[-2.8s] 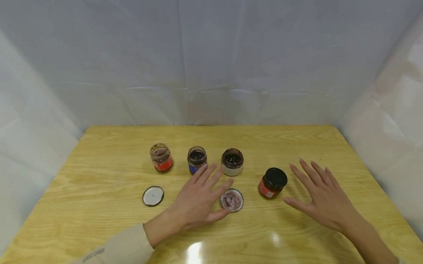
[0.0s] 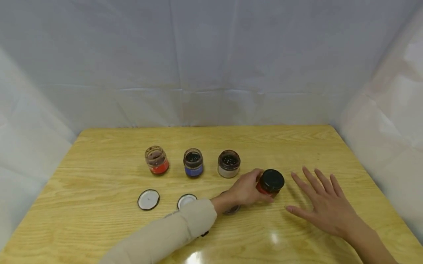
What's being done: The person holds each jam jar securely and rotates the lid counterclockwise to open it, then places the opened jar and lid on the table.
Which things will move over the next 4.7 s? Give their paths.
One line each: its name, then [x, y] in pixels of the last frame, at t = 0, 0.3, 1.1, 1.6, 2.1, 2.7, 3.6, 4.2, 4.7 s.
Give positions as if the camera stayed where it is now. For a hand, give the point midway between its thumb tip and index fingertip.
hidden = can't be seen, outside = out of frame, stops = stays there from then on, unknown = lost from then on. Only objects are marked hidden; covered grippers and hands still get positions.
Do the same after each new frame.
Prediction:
jam jar with crimson label: [268, 186] [269, 185] [269, 184] [270, 184] [264, 188] [257, 194] [252, 203] [251, 209] [250, 209]
black jar lid with white inside: [272, 180] [273, 179] [275, 178] [274, 177] [272, 182] [269, 189] [264, 200] [266, 208] [264, 205]
left hand: [262, 182] [262, 184] [264, 184] [267, 185] [260, 188] [254, 195] [249, 206] [249, 211] [246, 210]

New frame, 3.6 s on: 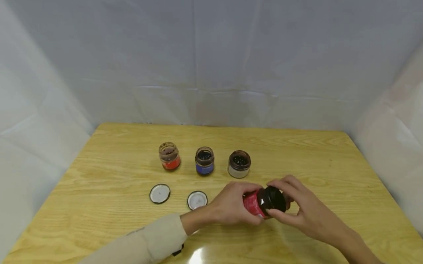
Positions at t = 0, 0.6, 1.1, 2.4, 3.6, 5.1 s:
jam jar with crimson label: [262, 203] [261, 209] [259, 209] [273, 179] [281, 177] [281, 169]
black jar lid with white inside: [275, 200] [276, 209] [275, 205] [303, 197] [302, 208] [306, 201]
left hand: [259, 206] [258, 211] [255, 210] [267, 180] [274, 176] [268, 153]
right hand: [259, 198] [262, 207] [266, 204] [292, 194] [292, 205] [295, 199]

